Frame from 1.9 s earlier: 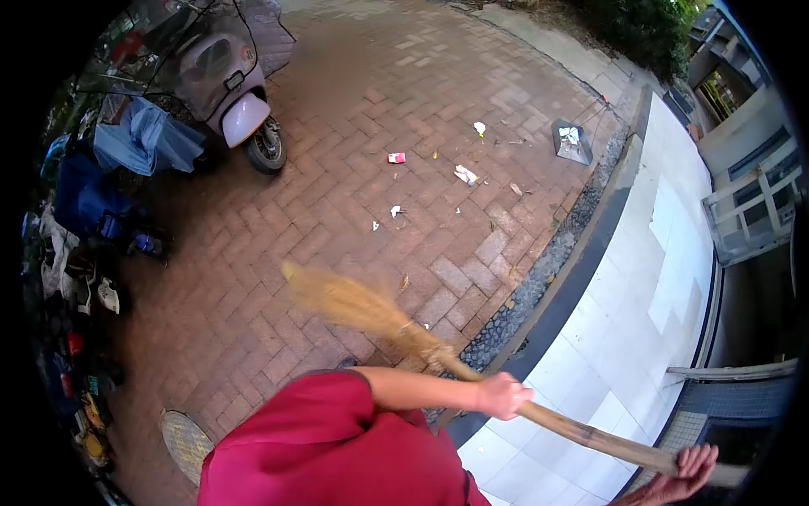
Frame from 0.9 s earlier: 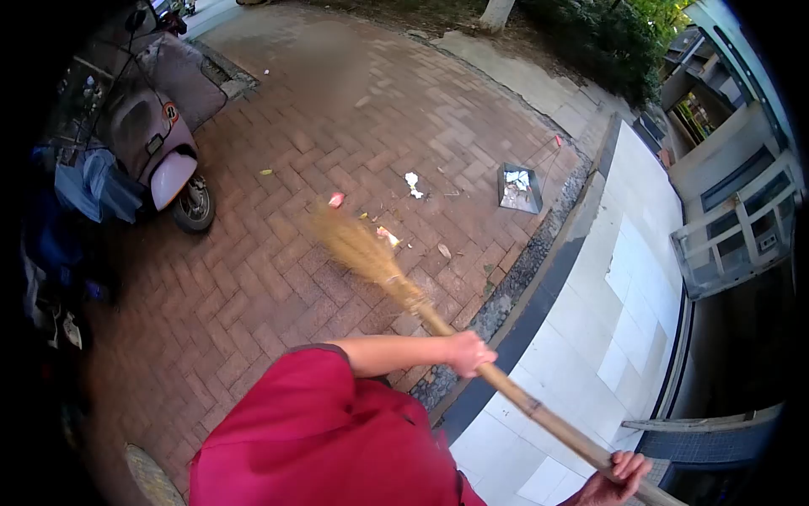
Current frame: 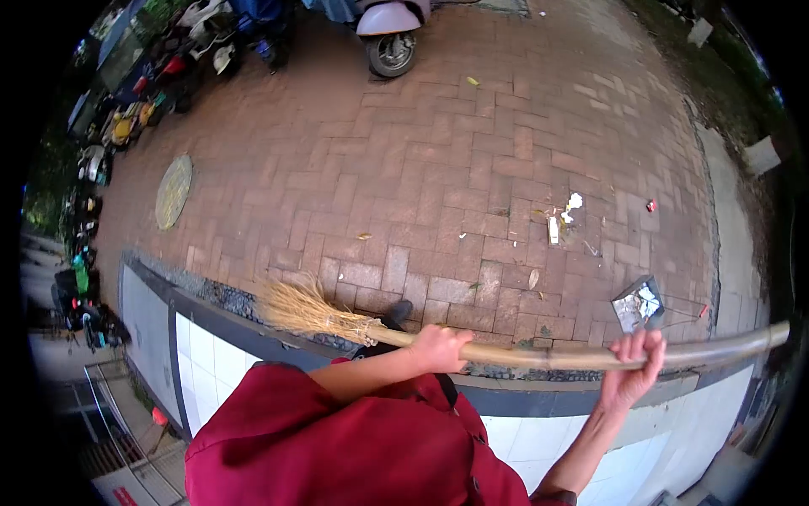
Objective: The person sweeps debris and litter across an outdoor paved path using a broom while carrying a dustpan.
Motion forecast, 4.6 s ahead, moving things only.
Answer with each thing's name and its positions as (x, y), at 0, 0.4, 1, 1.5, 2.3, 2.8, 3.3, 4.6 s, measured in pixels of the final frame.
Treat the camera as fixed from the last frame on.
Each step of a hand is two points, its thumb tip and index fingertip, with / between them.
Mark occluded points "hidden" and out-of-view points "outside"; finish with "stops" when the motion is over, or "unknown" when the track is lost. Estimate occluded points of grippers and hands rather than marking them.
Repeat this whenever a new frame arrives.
straw broom with bamboo handle: (360, 330) (510, 360) (565, 176) (574, 85) (642, 22) outside outside hidden
long white carton: (554, 230) (554, 230) (654, 267) (679, 278) stops
crumpled white tissue: (575, 201) (575, 201) (598, 204) (613, 207) stops
left hand: (463, 355)/(466, 340) (579, 429)/(584, 423) unknown
right hand: (664, 339)/(651, 343) (699, 499)/(686, 505) unknown

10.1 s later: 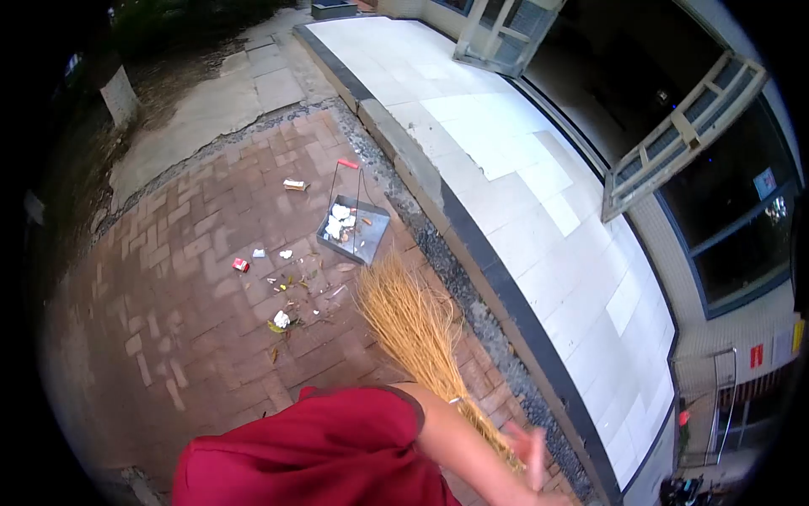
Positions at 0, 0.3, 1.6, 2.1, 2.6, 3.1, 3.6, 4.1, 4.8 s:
straw broom with bamboo handle: (474, 417) (530, 337) (426, 70) (392, 95) (406, 95) (354, 73) (335, 86) (299, 110) (337, 178)
metal dustpan with red grip: (353, 229) (353, 229) (351, 231) (342, 240) (371, 295) (368, 303) (357, 297) (342, 314) (308, 368)
red cigarette pack: (240, 264) (240, 264) (240, 264) (240, 264) (240, 264) (240, 264) (240, 264) (240, 264) (218, 281)
long white carton: (295, 185) (295, 185) (295, 185) (295, 185) (300, 148) (283, 271) (283, 271) (283, 271) (305, 306)
crumpled white tissue: (281, 319) (281, 319) (281, 319) (281, 319) (281, 319) (281, 319) (281, 319) (281, 319) (245, 291)
left hand: outside (624, 436)/(628, 419) (357, 176)/(356, 178) (362, 163)/(352, 171) (364, 225)/(363, 236) (368, 240)/(364, 253) (340, 233)/(337, 246) (307, 281)/(305, 298) (277, 351)/(275, 361)
right hand: (536, 439)/(516, 433) (533, 339)/(517, 338) (414, 63)/(407, 73) (378, 96)/(370, 104) (387, 99)/(379, 109) (341, 70)/(340, 75) (320, 94)/(312, 104) (282, 116)/(277, 124) (320, 195)/(318, 202)

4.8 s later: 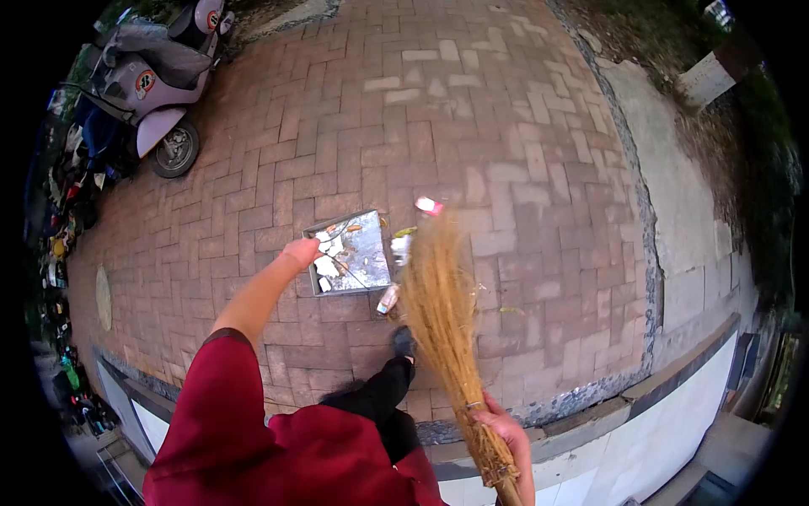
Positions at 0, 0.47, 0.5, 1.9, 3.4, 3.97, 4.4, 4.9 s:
straw broom with bamboo handle: (487, 443) outside outside outside (147, 347) (184, 392) (184, 409) (176, 297)
metal dustpan with red grip: (349, 254) (319, 275) (316, 276) (262, 246) (229, 171) (219, 199) (203, 193) (215, 153)
red cigarette pack: (429, 205) (316, 204) (316, 204) (316, 204) (256, 186) (246, 199) (232, 194) (238, 163)
long white carton: (388, 299) (350, 328) (350, 328) hidden hidden hidden hidden hidden
left hand: (323, 255)/(315, 247) (299, 262)/(293, 252) (295, 264)/(289, 253) (222, 235)/(220, 225) (214, 177)/(215, 170) (196, 193)/(196, 185) (187, 179)/(188, 171) (197, 144)/(195, 141)
right hand: (473, 415)/(479, 395) outside/(409, 497) outside/(407, 505) (352, 505)/(368, 489) (146, 331)/(176, 333) (189, 380)/(210, 376) (185, 395)/(223, 395) (180, 271)/(207, 268)

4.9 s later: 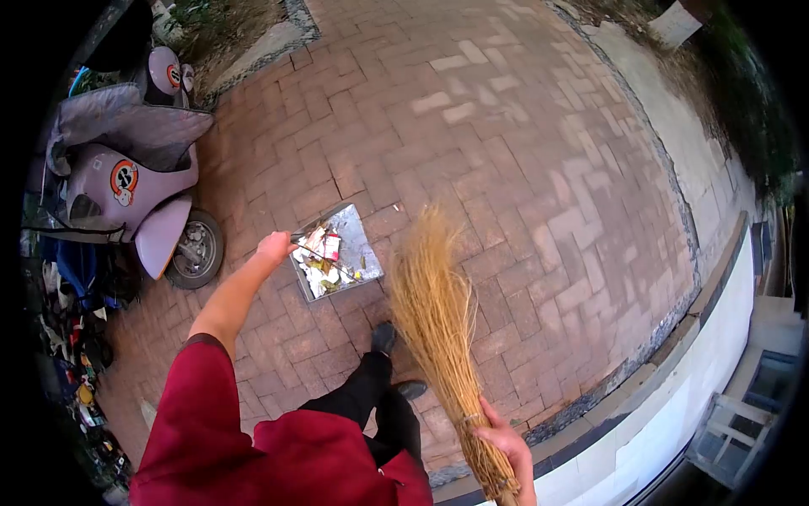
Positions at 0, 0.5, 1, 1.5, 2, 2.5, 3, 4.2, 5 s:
straw broom with bamboo handle: (488, 455) (500, 439) (456, 497) outside outside (411, 469) (467, 397) hidden outside
metal dustpan with red grip: (335, 252) (325, 249) (310, 262) (318, 327) (307, 335) (264, 297) (274, 273) outside outside
red cigarette pack: (330, 245) (323, 242) (309, 256) (319, 316) (311, 326) (262, 292) (266, 272) outside outside
left hand: (296, 247)/(286, 243) (293, 249)/(283, 245) (282, 261)/(273, 257) (288, 330)/(279, 319) (285, 336)/(278, 328) (252, 302)/(246, 301) (255, 288)/(248, 289) outside outside
right hand: (475, 431)/(482, 402) (490, 410)/(502, 374) (450, 487)/(459, 450) outside/(506, 502) outside (395, 445)/(415, 413) (485, 390)/(474, 355) unknown

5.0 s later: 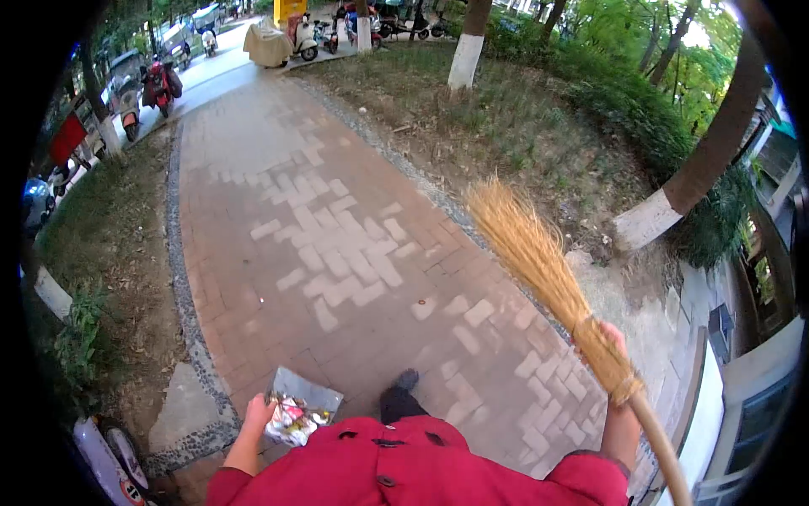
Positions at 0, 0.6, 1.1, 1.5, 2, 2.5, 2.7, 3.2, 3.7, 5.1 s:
straw broom with bamboo handle: (607, 361) (560, 301) (504, 311) (532, 285) (489, 223) (440, 146) (393, 117) (329, 72) (282, 60) (227, 46)
metal dustpan with red grip: (301, 407) (377, 253) (392, 244) (392, 244) (374, 239) (325, 206) (304, 194) hidden hidden (197, 93)
red cigarette pack: (291, 411) (375, 250) (395, 242) (393, 241) (376, 235) (321, 206) (299, 198) hidden hidden (196, 94)
left hand: (275, 402)/(264, 396) (371, 268)/(367, 261) (390, 249)/(386, 243) (387, 247)/(385, 242) (372, 238)/(368, 234) (319, 206)/(314, 209) (294, 196)/(289, 203) (255, 168)/(252, 178) (228, 135)/(226, 142) (192, 93)/(190, 96)
right hand: (604, 327)/(584, 326) (553, 281)/(545, 284) (495, 299)/(494, 304) (522, 266)/(523, 272) (509, 213)/(497, 228) (438, 132)/(433, 141) (391, 105)/(387, 116) (328, 66)/(324, 76) (280, 55)/(278, 63) (227, 44)/(226, 49)

